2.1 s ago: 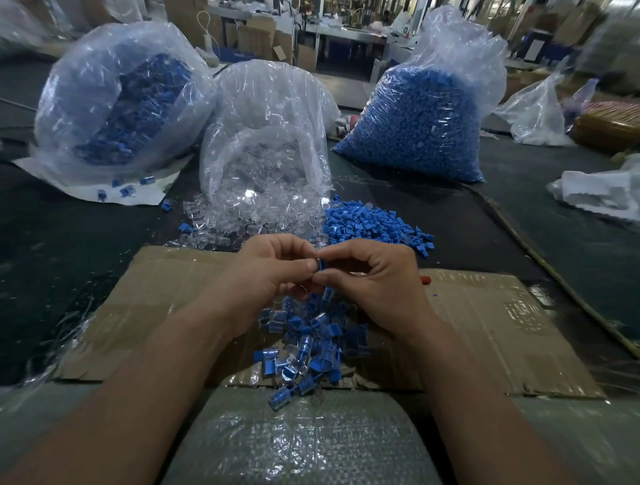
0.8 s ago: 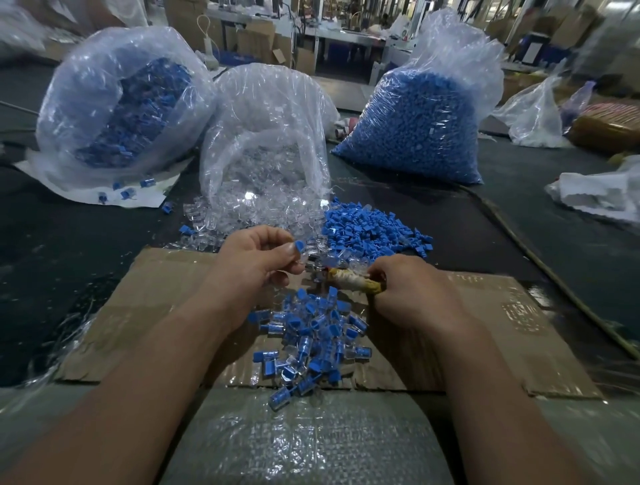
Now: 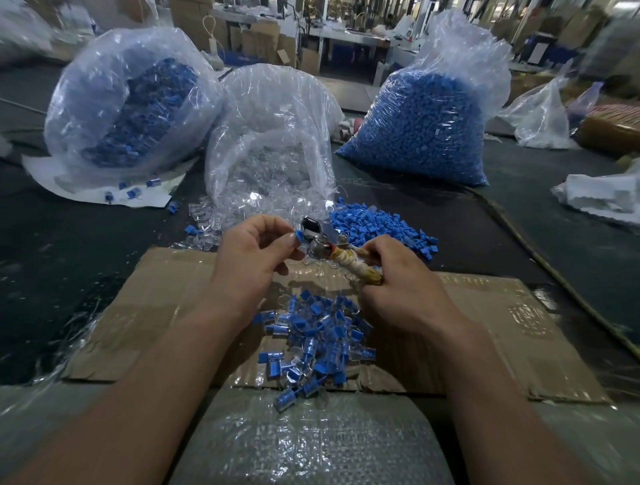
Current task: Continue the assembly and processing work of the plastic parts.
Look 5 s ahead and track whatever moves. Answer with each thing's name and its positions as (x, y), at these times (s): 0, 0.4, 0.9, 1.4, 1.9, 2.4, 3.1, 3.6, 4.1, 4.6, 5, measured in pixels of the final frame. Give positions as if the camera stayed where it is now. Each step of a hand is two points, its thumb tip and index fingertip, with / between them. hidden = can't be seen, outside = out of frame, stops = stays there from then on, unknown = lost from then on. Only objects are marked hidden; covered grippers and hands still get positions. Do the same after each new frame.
pliers with yellow and red handles: (352, 260) (352, 261) (351, 263) (349, 264) (355, 279) (359, 281) (365, 292) stops
blue and clear plastic part: (299, 236) (302, 238) (300, 238) (297, 238) (326, 284) hidden hidden hidden hidden hidden hidden
left hand: (292, 237)/(297, 234) (293, 239)/(301, 237) (291, 237)/(299, 237) (285, 235)/(293, 235) (323, 280)/(326, 274) (265, 232)/(270, 226) (265, 249)/(269, 232) (259, 244)/(270, 237) (281, 263)/(281, 259) (294, 250)/(297, 252) (298, 247)/(297, 247)
right hand: (353, 282)/(355, 258) (352, 286)/(352, 265) (356, 288)/(350, 271) (352, 285)/(342, 262) (350, 302)/(350, 267) (347, 307)/(357, 260) (363, 265)/(367, 250) (402, 237)/(402, 241) (403, 239)/(404, 244) (413, 237)/(407, 231) (404, 248)/(392, 246)

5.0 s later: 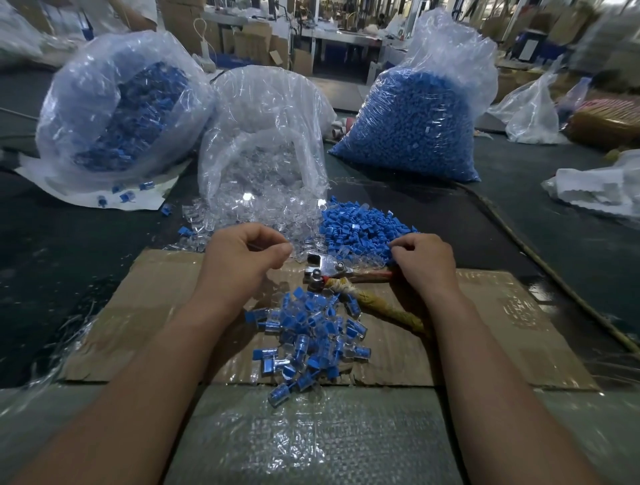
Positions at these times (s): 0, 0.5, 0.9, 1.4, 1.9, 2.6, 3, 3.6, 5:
pliers with yellow and red handles: (364, 288) (364, 288) (364, 288) (364, 288) (364, 288) (364, 288) (364, 288) (364, 288) (357, 270)
blue and clear plastic part: hidden (301, 255) (309, 249) (317, 251) (312, 254) (319, 263) (319, 263) (320, 265) (293, 240)
left hand: (292, 245)/(290, 246) (294, 249)/(298, 248) (302, 249)/(305, 240) (316, 261)/(318, 248) (312, 257)/(311, 251) (316, 267)/(312, 261) (303, 267)/(312, 261) (316, 270)/(316, 263) (288, 244)/(288, 237)
right hand: (397, 245)/(386, 243) (400, 225)/(398, 228) (325, 246)/(328, 241) (315, 252)/(314, 249) (302, 263)/(306, 248) (311, 276)/(312, 255) (312, 276)/(311, 248) (314, 275)/(312, 242) (375, 285)/(369, 270)

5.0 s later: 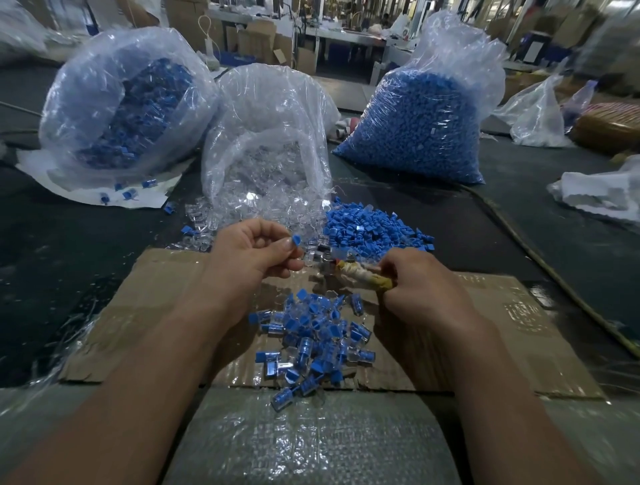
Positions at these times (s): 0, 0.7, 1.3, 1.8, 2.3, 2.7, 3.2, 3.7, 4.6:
pliers with yellow and red handles: (360, 272) (351, 258) (347, 258) (351, 258) (356, 279) (355, 282) (357, 286) (365, 293) (365, 293)
blue and clear plastic part: (297, 241) (295, 235) (294, 232) (287, 227) (320, 276) hidden hidden hidden hidden
left hand: (291, 245)/(292, 238) (290, 238)/(293, 233) (287, 237)/(292, 233) (279, 229)/(283, 225) (314, 273)/(319, 269) (324, 292)/(328, 288) (307, 254)/(302, 260) (295, 240)/(290, 248) (291, 243)/(288, 252)
right hand: (378, 288)/(373, 273) (353, 282)/(352, 252) (354, 285)/(339, 259) (352, 279)/(344, 243) (346, 311)/(353, 262) (347, 313)/(353, 261) (346, 317)/(353, 260) (382, 250)/(383, 252) (397, 256)/(388, 243)

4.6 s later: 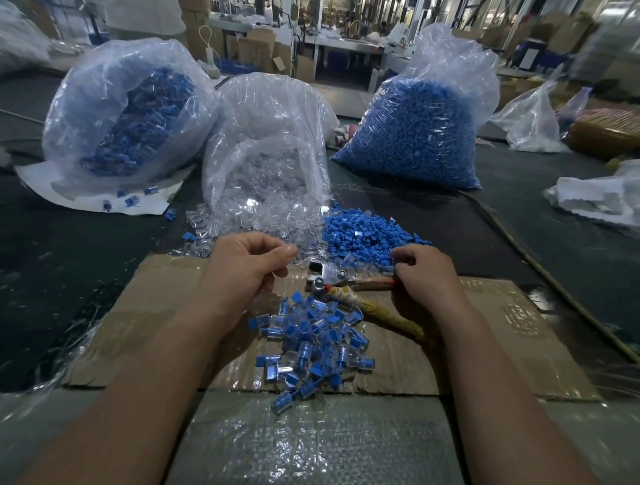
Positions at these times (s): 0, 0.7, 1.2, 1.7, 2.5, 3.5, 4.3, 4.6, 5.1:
left hand: (293, 248)/(289, 257) (288, 251)/(286, 259) (250, 247)/(248, 222) (266, 254)/(276, 233) (307, 267)/(308, 252) (317, 267)/(316, 254) (318, 263)/(328, 254) (317, 268)/(329, 260) (315, 275)/(329, 263)
right hand: (397, 260)/(387, 248) (389, 264)/(384, 252) (392, 258)/(388, 246) (391, 244)/(392, 241) (337, 262)/(338, 245) (321, 264)/(321, 257) (316, 272)/(323, 258) (316, 276)/(315, 254) (318, 278)/(320, 261)

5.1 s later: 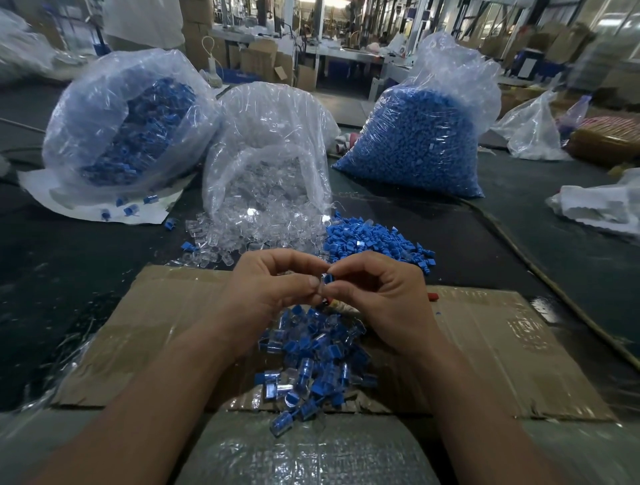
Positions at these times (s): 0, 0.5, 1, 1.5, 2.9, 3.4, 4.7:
pliers with yellow and red handles: (343, 307) (343, 307) (343, 307) (343, 307) (361, 267) (355, 277) (355, 280)
blue and clear plastic part: (327, 279) (329, 278) (325, 284) (315, 271) (300, 257) stops
left hand: (319, 288)/(333, 276) (322, 286)/(319, 274) (321, 288)/(320, 283) (310, 277)/(308, 273) (293, 261)/(297, 255) stops
right hand: (322, 292)/(324, 274) (322, 289)/(323, 270) (315, 300)/(317, 272) (366, 273)/(372, 261) (358, 284)/(362, 267) (346, 294)/(350, 273) (350, 295)/(348, 284)

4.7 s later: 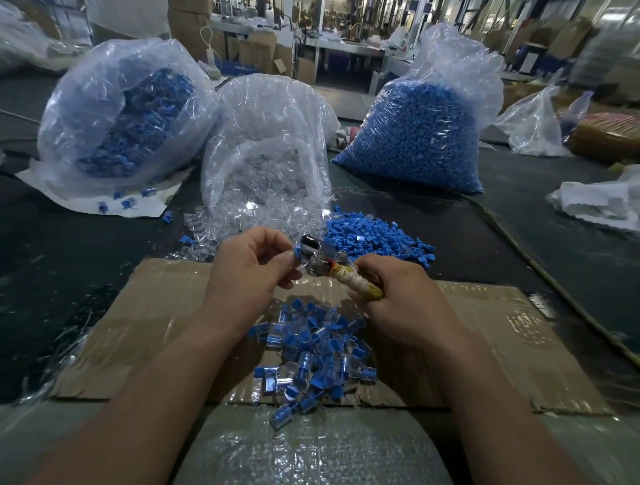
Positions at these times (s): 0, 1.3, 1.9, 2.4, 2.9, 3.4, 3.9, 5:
pliers with yellow and red handles: (352, 275) (359, 298) (361, 302) (368, 305) stops
left hand: (292, 254)/(297, 251) (337, 307)/(340, 309) (237, 257)/(232, 231) (264, 266)/(273, 251) (276, 253)/(286, 254) (273, 259)/(288, 238) (281, 260)/(293, 240) (313, 274)/(321, 268)
right hand: (347, 290)/(346, 279) (347, 325)/(353, 271) (364, 281)/(367, 263) (369, 273)/(372, 263) (405, 258)/(401, 258) (386, 261)/(384, 242) (382, 268)/(376, 256) (326, 265)/(326, 260)

